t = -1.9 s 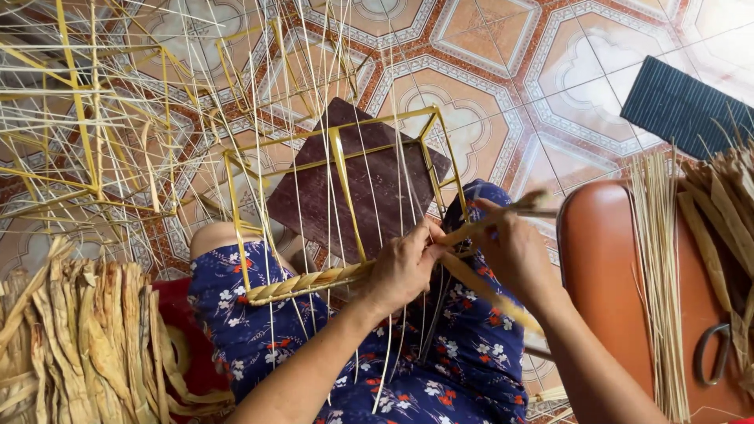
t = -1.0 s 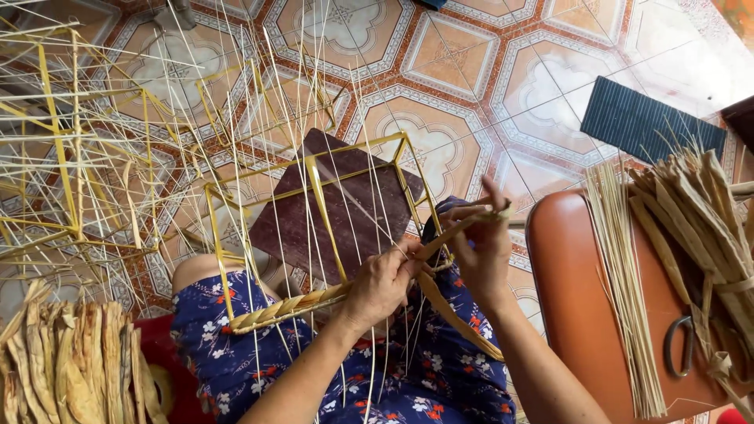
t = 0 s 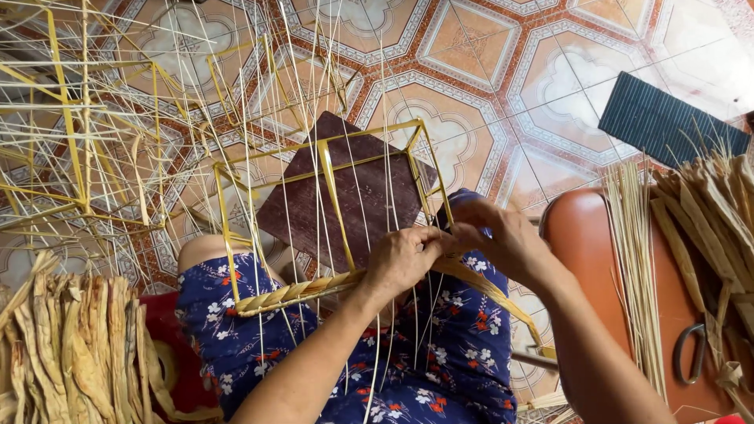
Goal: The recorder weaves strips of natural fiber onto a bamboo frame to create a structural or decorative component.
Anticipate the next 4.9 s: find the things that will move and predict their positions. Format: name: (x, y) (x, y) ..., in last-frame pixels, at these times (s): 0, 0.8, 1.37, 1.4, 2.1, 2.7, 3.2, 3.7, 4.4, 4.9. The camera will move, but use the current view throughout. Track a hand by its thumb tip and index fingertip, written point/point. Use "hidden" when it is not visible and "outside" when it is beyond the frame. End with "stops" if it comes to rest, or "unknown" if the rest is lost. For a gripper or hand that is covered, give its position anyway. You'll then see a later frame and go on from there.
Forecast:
dried tan fiber strip: (471, 241) (531, 279) (504, 265) (504, 265) (553, 286) (503, 213) (541, 201) (389, 207) (376, 181) (371, 174)
dried tan fiber strip: (489, 289) (463, 275) (471, 236) (469, 234) (433, 162) (495, 263) (497, 263) (472, 252) (453, 250) (409, 238)
left hand: (447, 241)/(449, 238) (448, 238)/(439, 224) (462, 251)/(456, 248) (464, 251)/(455, 250) (451, 231)/(448, 233) (460, 245)/(455, 250) (482, 253)/(461, 226) (459, 232)/(458, 230) (432, 230)/(432, 201) (402, 264)/(414, 238)
right hand: (457, 227)/(458, 217) (469, 287)/(477, 284) (483, 223)/(483, 216) (477, 218)/(477, 211) (463, 206)/(454, 187) (531, 241)/(529, 237) (496, 217)/(482, 206) (476, 252)/(471, 242) (472, 240)/(461, 206) (466, 244)/(460, 215)

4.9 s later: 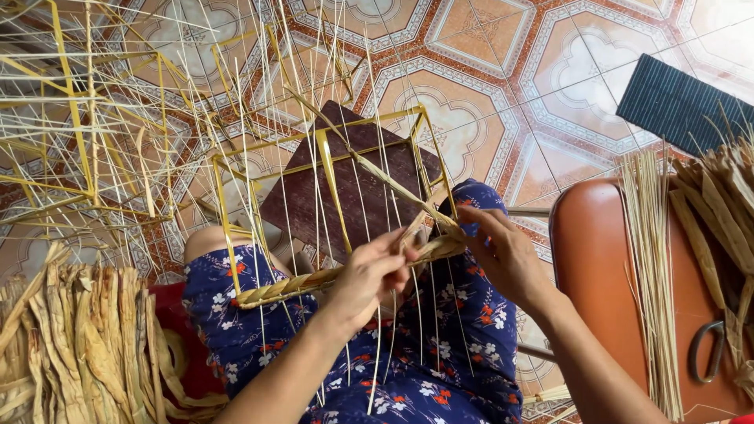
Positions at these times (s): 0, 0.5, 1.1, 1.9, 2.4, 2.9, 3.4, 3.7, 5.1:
dried tan fiber strip: (371, 168) (357, 180) (431, 162) (426, 242) (425, 251) (401, 242) (426, 173) (478, 260) (391, 260)
dried tan fiber strip: (410, 233) (413, 303) (409, 311) (384, 331) (414, 316) (390, 265) (398, 273) (424, 263) (391, 274)
left hand: (403, 260)/(415, 233) (383, 315)/(399, 326) (443, 208)/(443, 215) (425, 245)/(409, 236) (420, 268)/(405, 245) (383, 242)/(387, 230) (418, 237)/(433, 228) (424, 237)/(428, 232) (358, 274)/(382, 251)
right hand: (468, 239)/(462, 209) (448, 235)/(446, 228) (459, 216)/(456, 216) (442, 223)/(446, 223) (444, 224)/(449, 224) (433, 248)/(430, 234) (442, 238)/(442, 230) (430, 236)/(437, 234) (419, 259)/(413, 235)

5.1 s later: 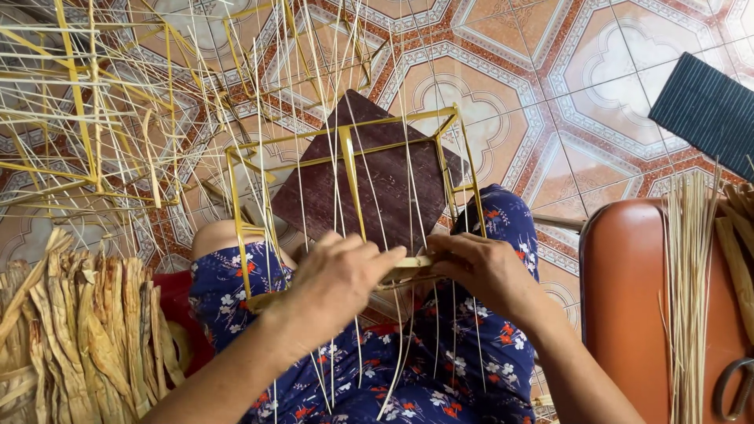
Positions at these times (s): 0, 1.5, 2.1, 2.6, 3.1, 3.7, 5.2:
yellow rectangular basket frame with thin ribs: (353, 203) (354, 202) (355, 197) (356, 205) (362, 207) (371, 210) (362, 211)
dried tan fiber strip: (406, 264) (396, 267) (370, 211) (377, 198) (383, 272) (373, 269) (361, 268)
dried tan fiber strip: (406, 279) (411, 273) (398, 287) (389, 297) (387, 301) (400, 299) (388, 301)
left hand: (371, 276)/(397, 253) (396, 284)/(379, 252) (410, 278)/(388, 255) (403, 239)/(403, 242) (360, 280)/(342, 280) (105, 318)/(110, 312) outside
right hand: (437, 266)/(431, 239) (427, 241)/(433, 237) (416, 251)/(417, 245) (414, 247)/(415, 241) (413, 253)/(417, 246) (436, 267)/(430, 253) (428, 270)/(421, 257)

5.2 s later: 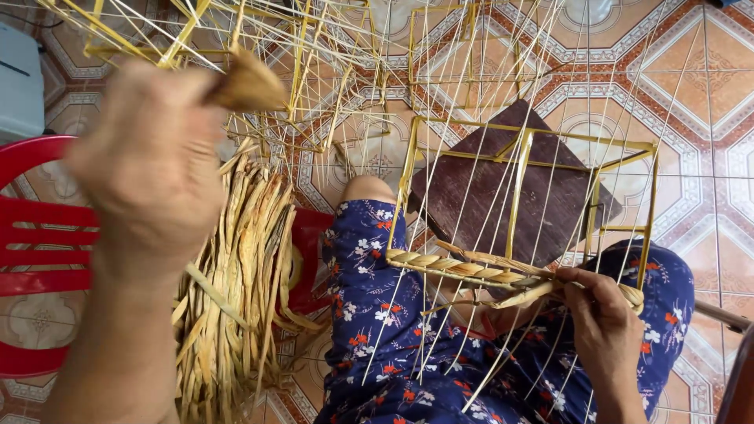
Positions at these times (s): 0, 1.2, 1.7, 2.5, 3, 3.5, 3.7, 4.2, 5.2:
yellow rectangular basket frame with thin ribs: (518, 206) (533, 207) (523, 196) (531, 192) (528, 199) (527, 203) (523, 201) stops
dried tan fiber strip: (495, 259) hidden (494, 253) (503, 251) (498, 254) (472, 249) (477, 254) (459, 245) (465, 231)
dried tan fiber strip: (512, 299) (524, 297) (513, 293) (522, 295) (520, 297) (482, 302) (494, 300) (525, 296) (531, 305)
long tapered dried fiber strip: (242, 92) (434, 238) (289, 208) (104, 234) (187, 185) (469, 261) (488, 274) (501, 270) (408, 256)
left hand: (208, 78)/(208, 86) (292, 218)/(293, 187) (268, 264)/(268, 253) (114, 231)/(85, 205) (197, 191)/(194, 186) (455, 278)/(469, 248) (511, 295)/(517, 269) (520, 287)/(513, 264) (552, 277)/(549, 267)
right hand: (570, 285)/(565, 271) (651, 283)/(637, 286) (573, 263)/(559, 246) (611, 265)/(601, 260) (599, 267)/(588, 258) (530, 285)/(527, 278) (522, 294)/(521, 291) (594, 282)/(585, 273) (587, 287)/(590, 283)

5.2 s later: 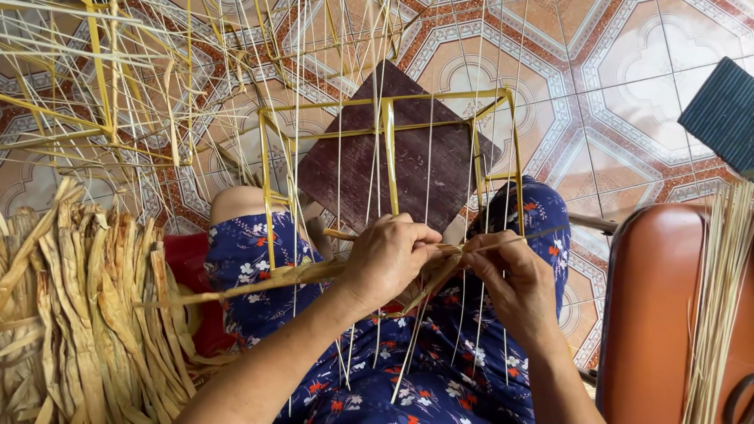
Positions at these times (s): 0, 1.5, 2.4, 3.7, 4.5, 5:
dried tan fiber strip: (424, 292) (409, 274) (382, 273) (370, 285) (371, 287) (391, 266)
long tapered dried fiber strip: (289, 280) (419, 204) (223, 234) (372, 182) (254, 271) (265, 268)
left hand: (440, 255)/(436, 245) (429, 229)/(430, 225) (377, 260)/(371, 252) (340, 244)/(349, 246) (265, 302)/(266, 309) (358, 268)/(371, 251)
right hand: (469, 258)/(471, 253) (433, 233)/(433, 232) (408, 254)/(402, 238) (418, 229)/(407, 210) (421, 235)/(412, 220) (407, 264)/(397, 230)

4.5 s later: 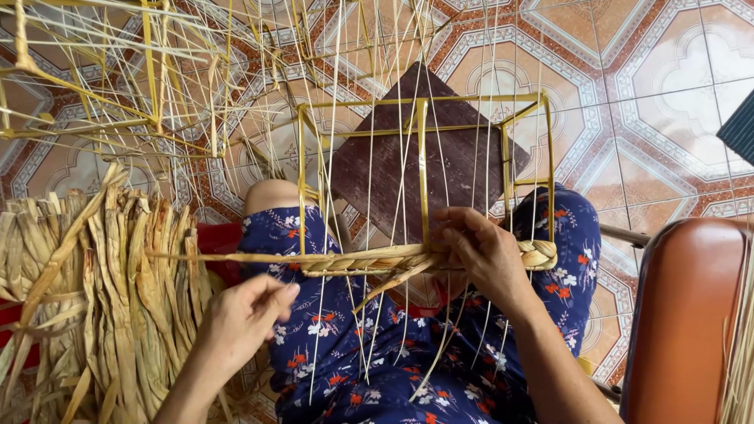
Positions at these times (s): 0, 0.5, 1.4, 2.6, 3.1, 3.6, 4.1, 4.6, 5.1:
dried tan fiber strip: (395, 280) (415, 261) hidden hidden hidden hidden hidden hidden hidden
long tapered dried fiber strip: (283, 258) (293, 255) (384, 273) (381, 291) (332, 328) (335, 322) (333, 324) (353, 331) (406, 269)
long tapered dried fiber strip: hidden hidden hidden hidden hidden (176, 285) (203, 301) (239, 322) (215, 323)
left hand: (290, 289)/(290, 297) (382, 261)/(397, 245) (411, 236)/(407, 212) (379, 267)/(370, 264) (202, 248)/(178, 250) (150, 241)/(144, 244) (271, 258)/(272, 224) (405, 250)/(407, 242) (403, 280)/(394, 239)
right hand: (447, 232)/(438, 217) (432, 259)/(423, 226) (425, 231)/(425, 228) (406, 247)/(410, 236) (460, 249)/(450, 238) (465, 251)/(454, 240) (424, 235)/(426, 212) (438, 263)/(436, 262) (417, 220)/(420, 217)

